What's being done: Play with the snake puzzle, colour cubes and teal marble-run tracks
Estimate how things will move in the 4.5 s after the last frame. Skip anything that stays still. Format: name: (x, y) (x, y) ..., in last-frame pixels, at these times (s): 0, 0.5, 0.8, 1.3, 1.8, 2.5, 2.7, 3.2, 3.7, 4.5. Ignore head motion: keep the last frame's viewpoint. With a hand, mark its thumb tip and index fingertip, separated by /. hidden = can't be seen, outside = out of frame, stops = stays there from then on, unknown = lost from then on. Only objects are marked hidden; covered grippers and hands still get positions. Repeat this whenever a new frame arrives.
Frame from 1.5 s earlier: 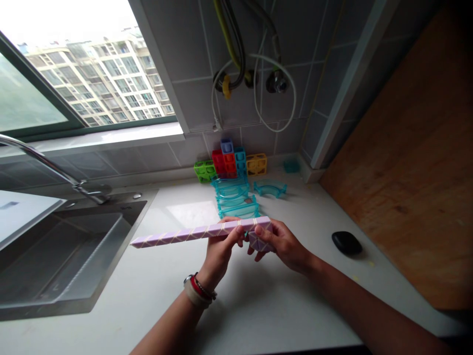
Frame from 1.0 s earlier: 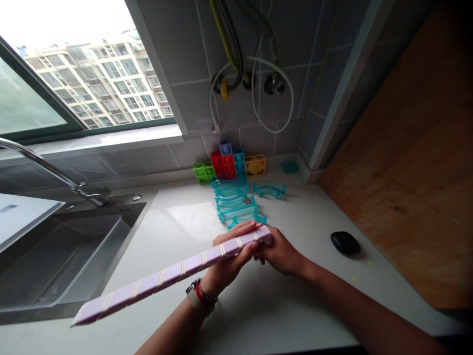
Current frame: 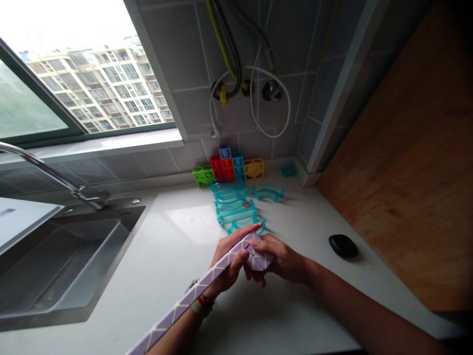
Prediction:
lilac and white snake puzzle: (214, 273) (211, 268) (219, 272) (220, 274) (203, 267) (197, 268) (188, 264) (194, 227) (193, 253) (200, 265)
left hand: (250, 249)/(259, 225) (246, 243)/(257, 225) (247, 255)/(252, 222) (248, 256)/(249, 222) (231, 239)/(249, 227) (250, 241)/(249, 220) (247, 238)/(248, 221) (232, 229)/(238, 223) (247, 236)/(246, 222) (247, 235)/(243, 221)
right hand: (251, 241)/(245, 264) (249, 240)/(243, 265) (256, 226)/(243, 256) (252, 232)/(245, 247) (246, 243)/(242, 239) (253, 226)/(251, 238) (253, 228)/(251, 234) (250, 237)/(244, 234) (254, 230)/(251, 235) (256, 224)/(249, 227)

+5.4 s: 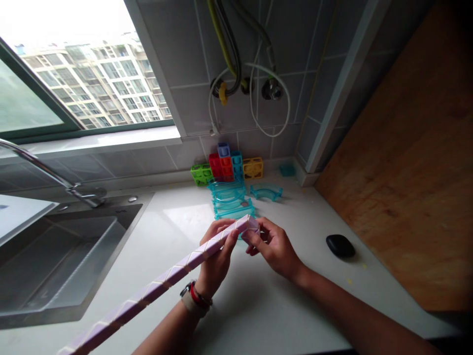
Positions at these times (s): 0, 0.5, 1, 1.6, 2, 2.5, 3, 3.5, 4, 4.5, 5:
lilac and white snake puzzle: (185, 266) (167, 272) (167, 275) (146, 270) (145, 256) (169, 227) (179, 227) (169, 270) (193, 269) (184, 268) (180, 268)
left hand: (236, 231)/(235, 224) (228, 229)/(236, 224) (244, 234)/(242, 221) (241, 233)/(239, 222) (238, 229)/(238, 223) (228, 224)/(233, 224) (221, 223)/(231, 221) (246, 239)/(245, 218) (245, 234)/(244, 219) (243, 232)/(242, 221) (242, 234)/(240, 221)
right hand: (246, 233)/(246, 232) (242, 241)/(243, 239) (250, 228)/(249, 238) (248, 229)/(246, 237) (247, 231)/(245, 240) (245, 238)/(238, 235) (248, 233)/(245, 237) (253, 224)/(246, 240) (251, 228)/(247, 233) (255, 220)/(250, 233) (252, 226)/(248, 234)

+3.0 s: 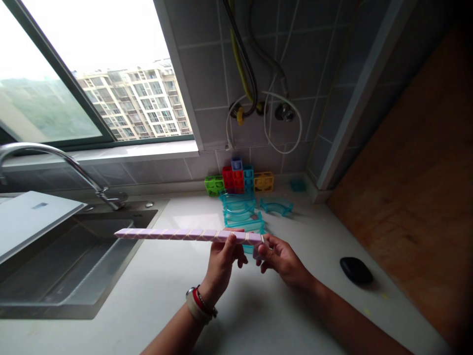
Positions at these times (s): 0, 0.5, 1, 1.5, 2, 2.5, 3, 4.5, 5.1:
lilac and white snake puzzle: (194, 235) (183, 276) (205, 277) (197, 275) (192, 276) (179, 264) (166, 244) (177, 279) (198, 252)
left hand: (234, 234)/(242, 233) (257, 252)/(256, 231) (256, 247)/(255, 232) (254, 245)/(253, 233) (253, 247)/(252, 234) (249, 241)/(251, 240) (246, 237)/(244, 248) (263, 259)/(267, 245) (247, 243)/(250, 234)
right hand: (259, 247)/(255, 250) (265, 238)/(256, 253) (263, 241)/(258, 246) (266, 234)/(260, 247) (263, 239)/(258, 247) (256, 248)/(261, 248) (264, 247)/(255, 236) (274, 231)/(273, 240) (280, 225)/(272, 238)

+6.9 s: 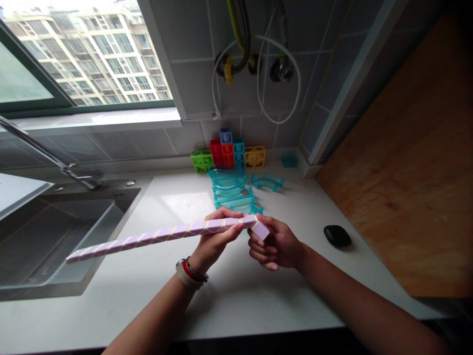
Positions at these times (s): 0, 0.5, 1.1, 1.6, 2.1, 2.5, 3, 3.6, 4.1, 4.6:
lilac and white snake puzzle: (166, 234) (172, 238) (172, 237) (173, 237) (171, 237) (172, 237) (170, 236) (167, 204) (157, 229) (154, 229)
left hand: (243, 224)/(239, 218) (238, 220)/(233, 213) (241, 221)/(235, 215) (242, 222)/(237, 216) (241, 222)/(236, 217) (242, 223)/(237, 217) (243, 227)/(239, 219) (225, 213)/(223, 202) (176, 223)/(173, 224) (154, 230)/(145, 234)
right hand: (256, 214)/(262, 245) (256, 220)/(253, 221) (253, 219)/(250, 214) (255, 214)/(251, 215) (256, 214)/(251, 216) (257, 213)/(251, 216) (256, 214)/(251, 226) (245, 232)/(241, 232) (233, 254)/(226, 247) (232, 250)/(227, 244)

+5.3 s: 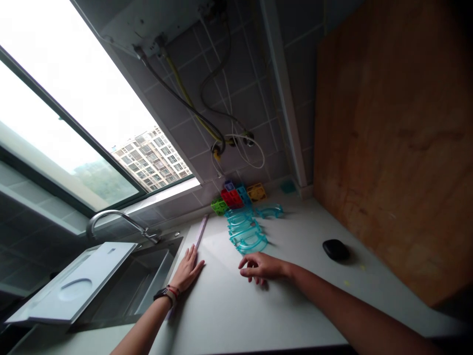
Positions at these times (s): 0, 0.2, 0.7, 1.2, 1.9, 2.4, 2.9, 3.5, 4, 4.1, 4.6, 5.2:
lilac and white snake puzzle: (195, 249) (191, 264) stops
curved teal marble-run track: (247, 233) (247, 233) (247, 233) (247, 233) (247, 233) (252, 241) (258, 240) (261, 255) (266, 255) stops
curved teal marble-run track: (253, 248) (253, 248) (253, 248) (253, 248) (253, 248) (253, 248) (253, 248) (259, 268) (265, 269) stops
left hand: (203, 262)/(199, 247) (204, 259)/(200, 245) (205, 259)/(203, 248) (219, 242)/(218, 233) (230, 237)/(235, 240) (250, 255)/(248, 243) (245, 248)/(245, 236) (244, 245)/(245, 238) stops
right hand: (239, 276)/(240, 272) (240, 276)/(241, 273) (241, 272)/(243, 270) (260, 228)/(260, 236) (264, 226)/(266, 233) (258, 239)/(258, 236) (264, 233)/(266, 230) (254, 244)/(257, 247) (254, 246)/(264, 253) (254, 246)/(265, 253) (256, 245)/(264, 251) (262, 234)/(268, 241)

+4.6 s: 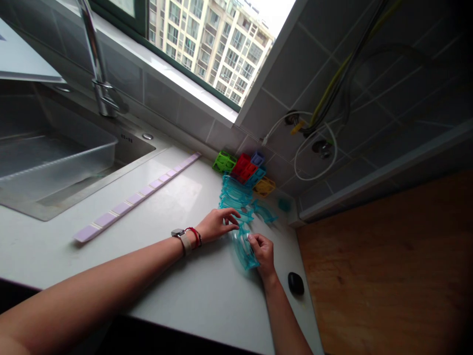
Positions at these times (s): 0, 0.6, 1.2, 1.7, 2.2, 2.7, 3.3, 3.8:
curved teal marble-run track: (246, 248) (252, 249) (273, 245) (275, 250) stops
left hand: (240, 228)/(241, 220) (239, 228)/(241, 221) (234, 231)/(238, 229) (238, 239)/(242, 238) (238, 254)/(231, 236) (226, 261)/(222, 246) (244, 248)/(245, 247) (242, 240)/(243, 244)
right hand: (249, 236)/(248, 244) (263, 233)/(259, 240) (276, 233)/(268, 232) (275, 240)/(277, 236) (174, 276)/(178, 241) (186, 283)/(177, 255) (229, 226)/(227, 210) (265, 210)/(267, 202)

